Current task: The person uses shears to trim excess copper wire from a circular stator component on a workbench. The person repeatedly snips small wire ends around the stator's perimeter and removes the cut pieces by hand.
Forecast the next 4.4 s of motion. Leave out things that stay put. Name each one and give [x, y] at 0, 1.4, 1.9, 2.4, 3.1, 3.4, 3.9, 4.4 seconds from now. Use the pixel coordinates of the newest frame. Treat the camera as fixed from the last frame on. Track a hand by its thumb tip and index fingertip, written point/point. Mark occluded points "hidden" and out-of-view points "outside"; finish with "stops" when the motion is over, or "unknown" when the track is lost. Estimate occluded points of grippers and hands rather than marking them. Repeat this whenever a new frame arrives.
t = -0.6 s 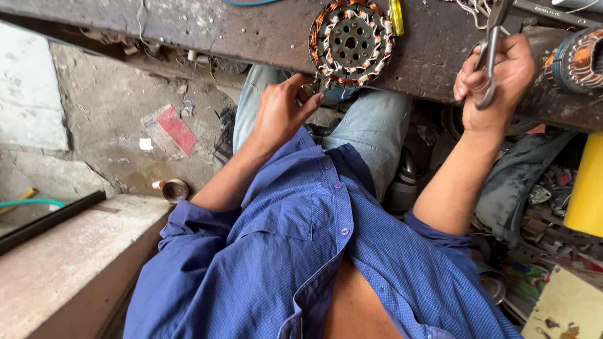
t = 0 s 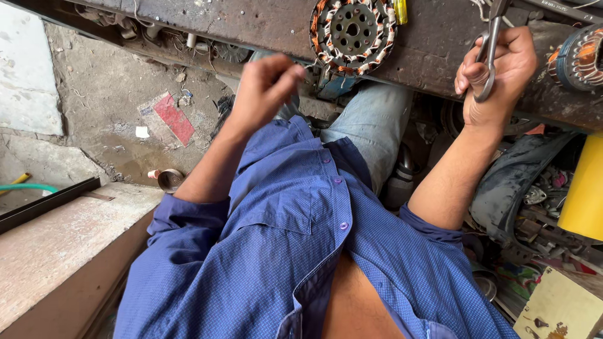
large metal shears: [494, 33] [486, 35] [487, 37] [486, 41] [486, 42] [485, 45] [485, 49] outside
left hand: [302, 76]/[301, 80] [336, 25]/[326, 8] [324, 53]/[316, 49] [324, 51]/[317, 48] [324, 57]/[318, 51] [324, 61]/[321, 53] [324, 59]/[325, 56] [322, 64]/[318, 62]
right hand: [470, 62]/[484, 52] [460, 58]/[481, 46] [464, 62]/[482, 44] [462, 60]/[482, 45] [460, 60]/[481, 45] [461, 62]/[482, 47] [459, 61]/[482, 45] [452, 60]/[473, 43]

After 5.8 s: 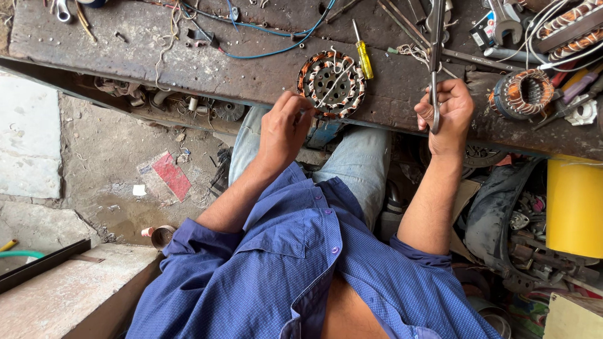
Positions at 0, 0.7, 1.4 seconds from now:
large metal shears: [435, 62] [439, 71] [438, 75]
white string: [335, 83] [315, 114] [212, 81]
left hand: [312, 111]/[309, 108] [281, 97]/[282, 81] [322, 123]/[323, 47]

